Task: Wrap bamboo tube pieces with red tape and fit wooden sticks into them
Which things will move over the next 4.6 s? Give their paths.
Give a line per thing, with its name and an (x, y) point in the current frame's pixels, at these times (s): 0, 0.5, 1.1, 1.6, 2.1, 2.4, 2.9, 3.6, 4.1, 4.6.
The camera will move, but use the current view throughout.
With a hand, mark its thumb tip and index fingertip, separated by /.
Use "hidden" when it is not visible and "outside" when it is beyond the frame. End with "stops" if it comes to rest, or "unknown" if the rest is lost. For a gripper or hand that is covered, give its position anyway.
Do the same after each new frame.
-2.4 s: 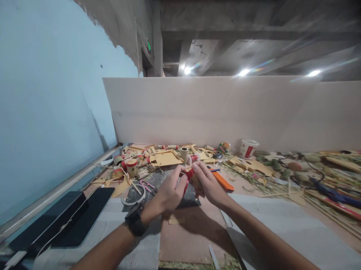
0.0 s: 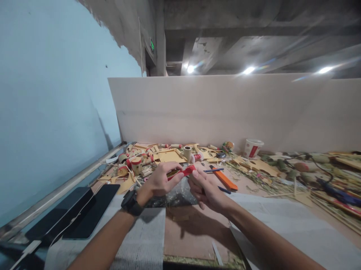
bamboo tube: (193, 177) (192, 182) (191, 183) (194, 174) (195, 177) (196, 178) (192, 178) (195, 179) (198, 186) (198, 184)
red tape roll: (174, 175) (174, 174) (177, 176) (181, 180) (180, 177) (180, 177) (178, 176) (178, 178) stops
left hand: (184, 174)/(185, 175) (184, 172)/(184, 174) (187, 175)/(188, 176) (189, 181)/(190, 177) (189, 176)/(190, 175) (189, 176)/(186, 178) (188, 174)/(187, 174) (186, 181)/(188, 174) (187, 183)/(186, 179) (189, 180)/(194, 173)
right hand: (192, 170)/(193, 179) (192, 170)/(189, 183) (192, 168)/(190, 187) (195, 167)/(193, 178) (194, 162)/(196, 183) (192, 165)/(202, 187) (191, 172)/(188, 180) (194, 164)/(191, 184) (190, 172)/(200, 193) (191, 173)/(207, 194)

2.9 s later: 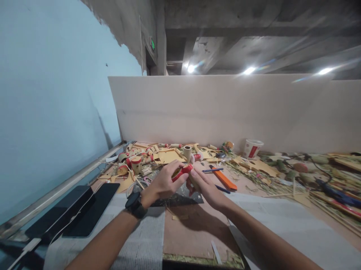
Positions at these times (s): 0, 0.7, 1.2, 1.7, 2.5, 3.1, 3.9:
bamboo tube: (192, 178) (195, 178) (198, 185) (198, 184) (186, 173) (189, 178) (189, 171)
left hand: (188, 174)/(187, 174) (186, 181)/(188, 174) (187, 182)/(186, 178) (189, 180)/(194, 172) (185, 170)/(182, 173) (185, 174)/(185, 178) (184, 169)/(183, 171)
right hand: (191, 171)/(188, 180) (195, 164)/(191, 184) (190, 172)/(200, 192) (191, 173)/(207, 194) (218, 178)/(220, 175) (202, 188)/(204, 183) (193, 176)/(191, 169)

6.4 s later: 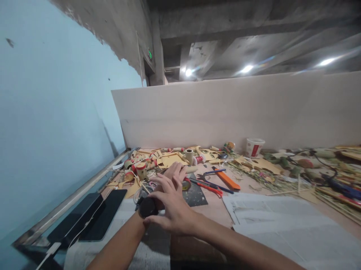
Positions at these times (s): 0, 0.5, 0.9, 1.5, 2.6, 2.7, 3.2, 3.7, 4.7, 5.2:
bamboo tube: (190, 170) (189, 168) (189, 167) (186, 167) (181, 168) (180, 167) (177, 168) (177, 168) (182, 174) (183, 171)
red tape roll: (186, 184) (183, 184) (183, 185) (181, 186) (176, 184) (174, 184) (173, 183) (172, 183) (178, 193) (180, 190)
red-orange utility knife: (208, 187) (208, 187) (208, 187) (208, 187) (200, 184) (200, 184) (199, 183) (190, 185) (192, 184) (194, 181)
left hand: (184, 172)/(187, 169) (185, 172)/(186, 167) (184, 172)/(186, 166) (183, 172)/(185, 166) (179, 170)/(179, 167) (177, 169)/(179, 166) (174, 168)/(175, 166) (176, 169)/(177, 167) (182, 175)/(182, 176) (182, 172)/(183, 173)
right hand: (144, 228)/(146, 201) (145, 220)/(149, 202) (145, 223)/(149, 203) (144, 222)/(149, 203) (200, 189)/(198, 184) (200, 188)/(199, 183) (201, 186)/(202, 185) (187, 187)/(187, 182) (188, 187)/(188, 184) (191, 184)/(191, 182)

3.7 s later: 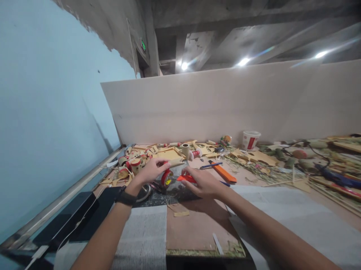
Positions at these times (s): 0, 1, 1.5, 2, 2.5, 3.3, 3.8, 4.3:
bamboo tube: (173, 163) (178, 169) (179, 165) (178, 164) (178, 165) (180, 164) (178, 164) (181, 165)
red tape roll: (168, 178) (174, 188) (176, 185) (177, 180) (175, 185) (177, 182) (176, 185) (177, 185)
red-orange utility knife: (186, 179) (188, 179) (191, 175) (194, 172) (191, 176) (195, 173) (191, 176) (192, 175)
left hand: (171, 164)/(173, 162) (178, 170)/(178, 171) (177, 166)/(179, 168) (176, 165)/(177, 166) (177, 165)/(177, 169) (178, 165)/(179, 167) (177, 165)/(178, 169) (179, 166)/(180, 167)
right hand: (183, 182)/(183, 177) (184, 182)/(184, 178) (187, 178)/(187, 176) (190, 175)/(192, 174) (186, 178)/(187, 178) (190, 174)/(194, 179) (186, 176)/(189, 181) (187, 176)/(192, 181)

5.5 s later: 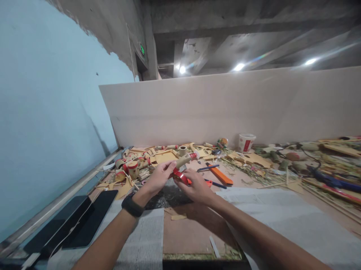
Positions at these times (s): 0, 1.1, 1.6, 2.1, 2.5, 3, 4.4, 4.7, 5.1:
bamboo tube: (182, 161) (174, 155) (173, 154) (176, 157) (174, 157) (176, 159) (178, 161) (177, 165) (176, 167)
red tape roll: (183, 178) (190, 178) (192, 177) (193, 177) (190, 183) (191, 182) (175, 188) (174, 192) (170, 192)
red-orange utility knife: (208, 183) (208, 183) (208, 183) (208, 183) (208, 183) (208, 183) (208, 183) (199, 182) (192, 181)
left hand: (177, 161)/(182, 163) (173, 158)/(174, 166) (172, 158)/(173, 166) (175, 162)/(177, 167) (173, 163)/(175, 168) (179, 163)/(177, 173) (176, 163)/(170, 172) (176, 165)/(167, 175) (174, 165)/(163, 172)
right hand: (175, 180)/(181, 185) (181, 178)/(192, 186) (183, 177)/(195, 185) (184, 171)/(188, 174) (180, 175)/(178, 180) (181, 173)/(182, 182) (175, 183)/(176, 172) (181, 179)/(178, 181) (194, 183)/(197, 183)

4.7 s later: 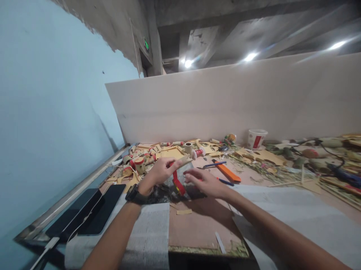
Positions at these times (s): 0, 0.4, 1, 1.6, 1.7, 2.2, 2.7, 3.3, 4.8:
bamboo tube: (182, 161) (181, 163) (180, 162) (180, 160) (180, 161) (180, 160) (179, 160) (174, 157) (175, 161)
red tape roll: (179, 187) (175, 188) (175, 184) (174, 184) (174, 184) (172, 183) (174, 179) (171, 179) (170, 184)
red-orange utility knife: (203, 179) (197, 178) (194, 177) (197, 176) (196, 176) (193, 176) (193, 173) (191, 175) (191, 175)
left hand: (181, 162)/(172, 171) (179, 161)/(168, 169) (180, 160)/(171, 169) (177, 158)/(169, 168) (177, 158)/(169, 168) (177, 158)/(170, 169) (176, 157)/(168, 169) (171, 154)/(175, 161) (173, 158)/(172, 168)
right hand: (187, 175)/(184, 177) (200, 180)/(202, 180) (193, 181)/(195, 179) (195, 180)/(196, 179) (195, 179)/(195, 178) (192, 179)/(192, 177) (193, 176)/(193, 175) (190, 178)/(191, 177) (190, 179)/(190, 176)

